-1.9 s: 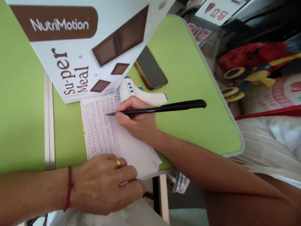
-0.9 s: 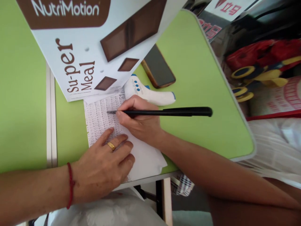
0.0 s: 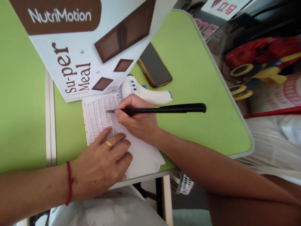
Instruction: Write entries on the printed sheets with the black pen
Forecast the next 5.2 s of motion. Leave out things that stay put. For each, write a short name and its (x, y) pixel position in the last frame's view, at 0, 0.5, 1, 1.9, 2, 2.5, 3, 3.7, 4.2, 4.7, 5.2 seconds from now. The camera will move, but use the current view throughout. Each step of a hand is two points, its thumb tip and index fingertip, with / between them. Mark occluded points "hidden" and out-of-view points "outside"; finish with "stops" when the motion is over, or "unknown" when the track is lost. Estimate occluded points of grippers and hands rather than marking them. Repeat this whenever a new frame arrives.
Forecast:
black pen: (157, 110) (157, 108) (158, 107) (158, 107) (157, 106) (163, 105) (156, 115) (154, 117) (155, 117) stops

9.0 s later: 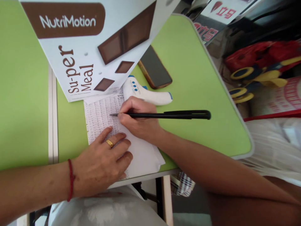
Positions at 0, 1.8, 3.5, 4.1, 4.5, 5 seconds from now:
black pen: (160, 115) (135, 135) stops
white NutriMotion Super Meal box: (95, 46) (99, 55) (107, 104) (104, 104) stops
white and blue infrared thermometer: (145, 94) (139, 93) hidden hidden hidden hidden
left hand: (129, 171)/(128, 155) (96, 88)/(67, 40) (98, 135)/(81, 102) (98, 136)/(80, 100) stops
right hand: (122, 115)/(125, 118) (147, 101)/(137, 88) (133, 183)/(125, 155) unknown

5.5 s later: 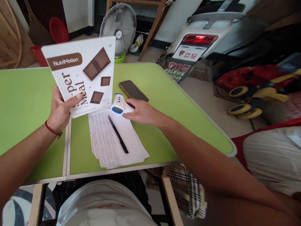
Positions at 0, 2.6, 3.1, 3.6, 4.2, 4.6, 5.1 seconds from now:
black pen: (119, 135) (129, 129) (129, 130) (132, 128) (131, 124) (131, 120) (128, 122)
white NutriMotion Super Meal box: (82, 75) (94, 84) stops
right hand: (124, 115)/(122, 107) (108, 123)/(103, 123) (108, 125)/(103, 123) (109, 124)/(105, 122) (110, 124)/(107, 123) (111, 123)/(110, 122) (109, 123)/(111, 125)

